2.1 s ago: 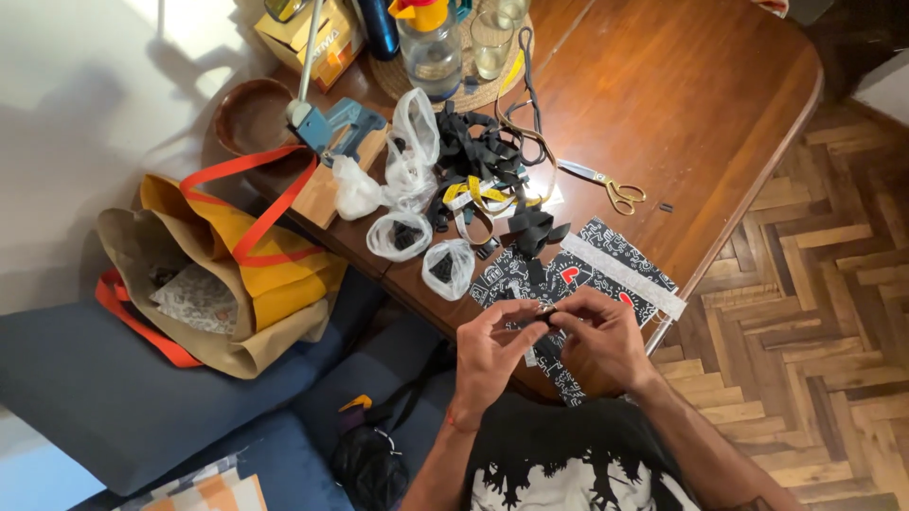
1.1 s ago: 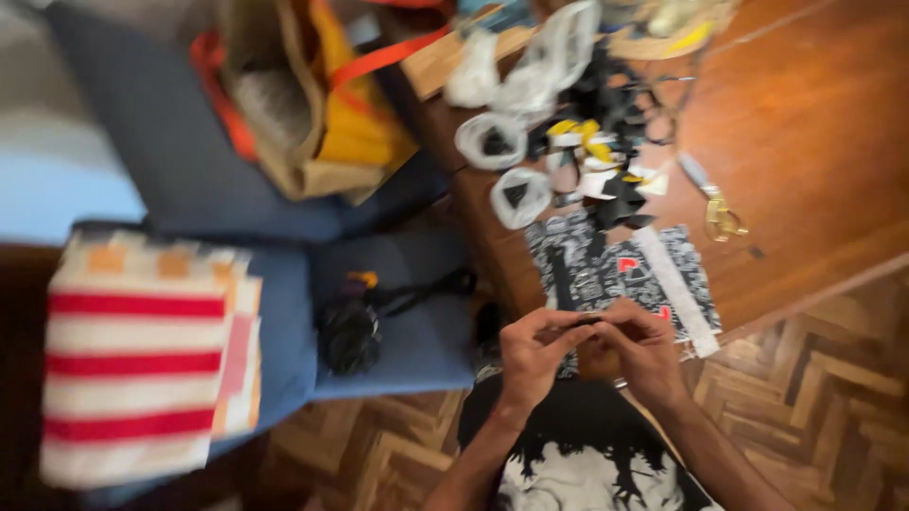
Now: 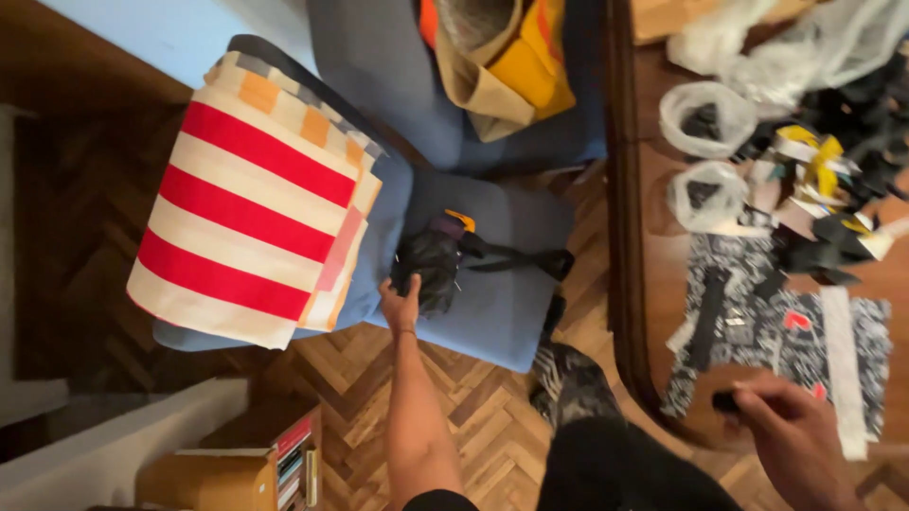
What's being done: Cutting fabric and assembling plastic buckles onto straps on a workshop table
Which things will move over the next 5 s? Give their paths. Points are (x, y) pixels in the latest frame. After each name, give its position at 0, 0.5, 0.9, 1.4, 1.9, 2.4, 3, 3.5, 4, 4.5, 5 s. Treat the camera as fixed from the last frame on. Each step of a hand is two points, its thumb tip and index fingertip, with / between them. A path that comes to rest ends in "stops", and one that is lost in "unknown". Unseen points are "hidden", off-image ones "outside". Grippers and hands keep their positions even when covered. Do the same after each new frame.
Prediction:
short black webbing loop with metal ring: (727, 402) (694, 390) (692, 394) (684, 396) (683, 403) (683, 401) (688, 405) (693, 405) (713, 409) (796, 440) (799, 452)
purple and black pouch with strap: (430, 264) (436, 262) (438, 265) (440, 266) (441, 270) (448, 274) (447, 275) (450, 279) (441, 288) stops
left hand: (417, 272)/(388, 275) (449, 289)/(424, 266) (469, 305)/(453, 266) (483, 296)/(457, 278) (467, 285)/(449, 272) (445, 277)/(426, 267) (443, 285)/(439, 270) (425, 265)/(415, 254) (465, 256)/(462, 253) (772, 424)/(765, 415) (765, 443)/(755, 430)
right hand: (740, 394)/(734, 398) (715, 393)/(706, 393) (711, 396)/(708, 399) (702, 398)/(698, 398) (696, 402)/(690, 404) (689, 401)/(685, 401) (689, 405)/(684, 405) (689, 402)/(686, 403) (701, 402)/(704, 407) (749, 422)/(749, 410) (757, 440)/(761, 436)

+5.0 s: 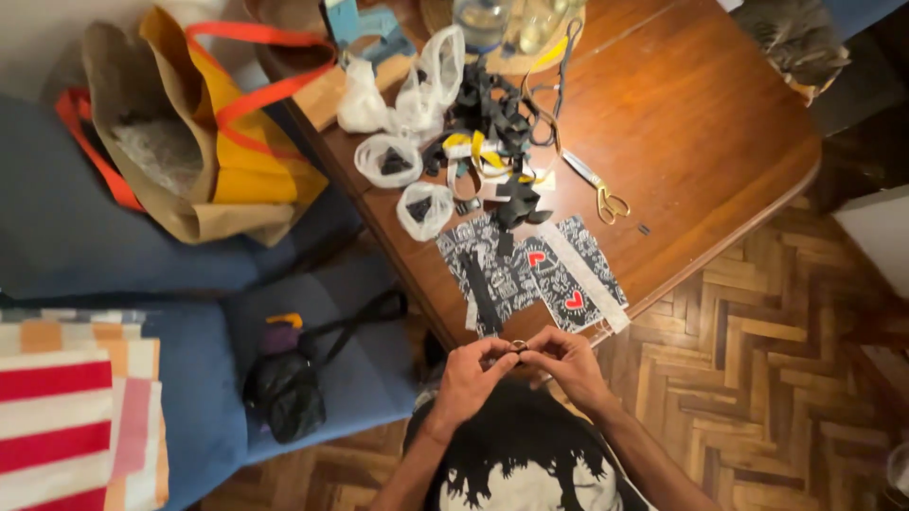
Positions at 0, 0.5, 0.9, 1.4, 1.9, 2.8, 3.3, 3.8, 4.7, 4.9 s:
short black webbing loop with metal ring: (518, 349) (516, 302) (518, 299) (518, 295) hidden hidden hidden hidden hidden hidden
short black webbing piece: (504, 244) (504, 244) (504, 244) (513, 242) (514, 263) (552, 279) (552, 278) (559, 276) (570, 277) (577, 272)
left hand: (518, 354)/(515, 348) (502, 298)/(492, 293) (499, 285)/(496, 276) (492, 274)/(486, 273) (504, 270)/(498, 271) (541, 276)/(536, 275) (554, 281)/(553, 278) (547, 277)/(551, 274) (565, 276)/(573, 269) (581, 295)/(587, 275)
right hand: (520, 355)/(524, 349) (522, 296)/(526, 297) (517, 300)/(533, 296) (501, 252)/(512, 231) (514, 264)/(510, 255) (547, 283)/(548, 272) (548, 283)/(550, 276) (549, 287)/(552, 271) (561, 282)/(563, 273) (569, 286)/(575, 273)

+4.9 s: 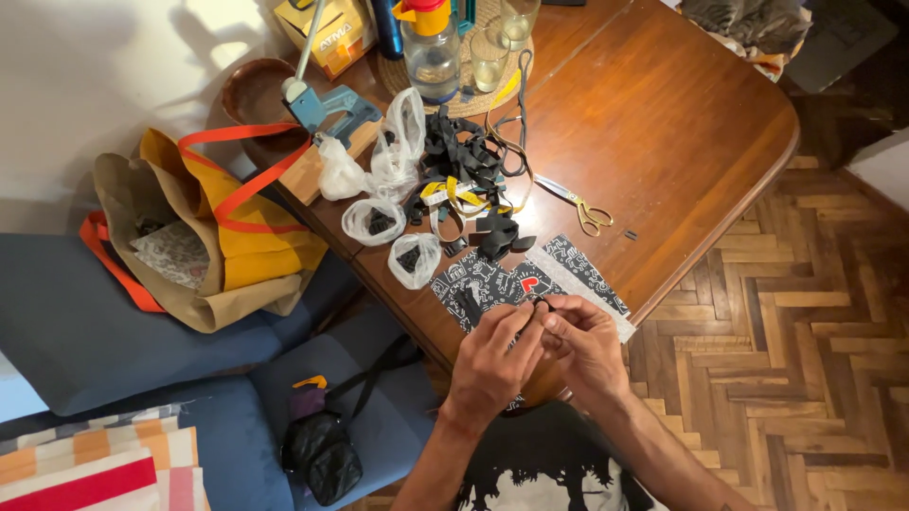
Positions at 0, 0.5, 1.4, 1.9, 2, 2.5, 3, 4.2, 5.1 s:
short black webbing piece: (541, 307) (537, 309) (527, 297) (507, 319) (497, 327) (471, 338) (468, 337) (520, 325) (540, 310)
left hand: (544, 330)/(546, 310) (534, 314)/(525, 303) (520, 298)/(518, 295) (508, 321)/(503, 312) (503, 333)/(498, 320) (460, 347)/(460, 337) (470, 346)/(466, 335) (473, 333)/(467, 324) (504, 319)/(494, 302)
right hand: (543, 317)/(548, 303) (531, 314)/(538, 304) (518, 306)/(522, 299) (527, 328)/(520, 314) (518, 335)/(513, 323) (501, 325)/(500, 321) (490, 329)/(494, 328) (510, 324)/(526, 315) (534, 306)/(544, 308)

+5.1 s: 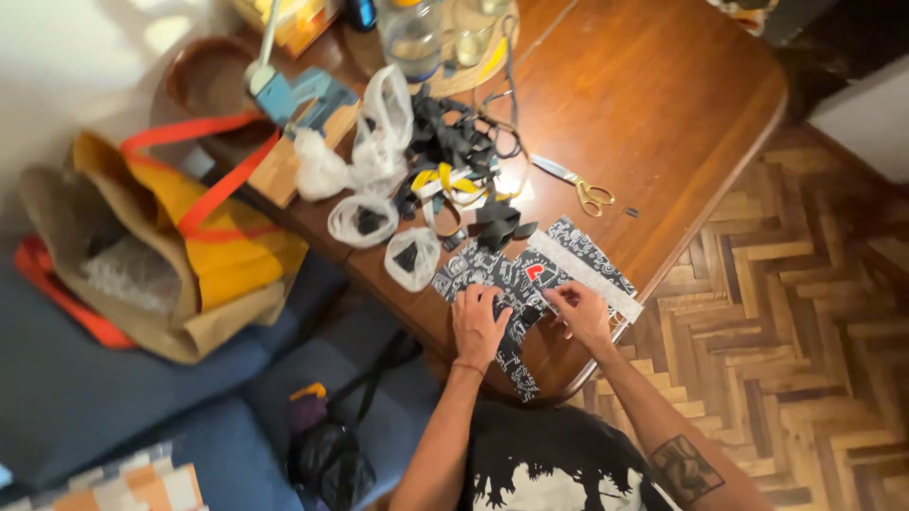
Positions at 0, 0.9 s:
left hand: (511, 310)/(500, 294) (477, 324)/(469, 311)
right hand: (542, 294)/(551, 296) (592, 191)/(595, 203)

